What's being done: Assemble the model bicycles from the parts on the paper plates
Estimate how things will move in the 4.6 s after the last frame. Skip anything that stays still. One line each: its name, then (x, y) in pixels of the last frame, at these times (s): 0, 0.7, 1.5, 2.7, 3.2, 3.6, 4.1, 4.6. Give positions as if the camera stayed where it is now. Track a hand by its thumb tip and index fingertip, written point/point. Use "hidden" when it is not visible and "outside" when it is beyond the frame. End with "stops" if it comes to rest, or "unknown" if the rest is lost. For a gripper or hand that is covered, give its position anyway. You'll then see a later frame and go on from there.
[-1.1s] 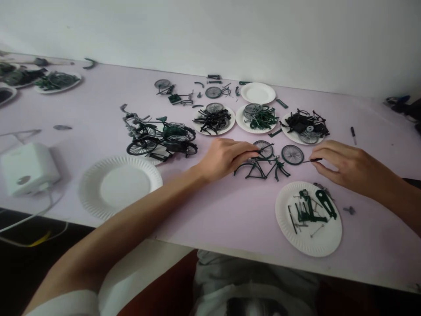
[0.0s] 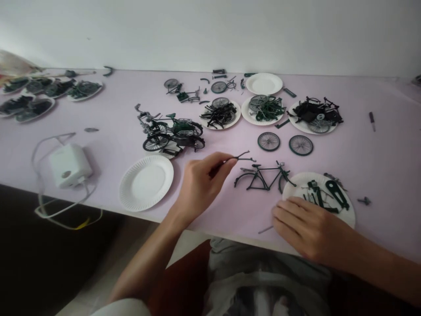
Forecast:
dark green model bicycle frame: (263, 177) (262, 179) (257, 178) (257, 196) (255, 199) (255, 206) (257, 197) (258, 199)
thin black forked bicycle part: (239, 157) (265, 191) (246, 188) (251, 209) (244, 209) (240, 210) (245, 207) (255, 219)
small black screwdriver: (268, 229) hidden hidden (262, 216) hidden hidden hidden hidden
paper plate with a few green parts: (320, 203) (338, 189) stops
left hand: (235, 160)/(235, 164) (261, 194)/(263, 190) (246, 189)/(245, 190) (245, 210)/(244, 208) (235, 209)/(236, 210) (238, 209)/(237, 210) (239, 208)/(239, 209) (249, 221)/(246, 220)
right hand: (286, 218)/(274, 220) (269, 200)/(269, 177) (271, 178)/(271, 183) (261, 212)/(264, 213) (267, 207)/(260, 198) (266, 214)/(265, 208) (265, 211)/(268, 199) (264, 213)/(260, 194)

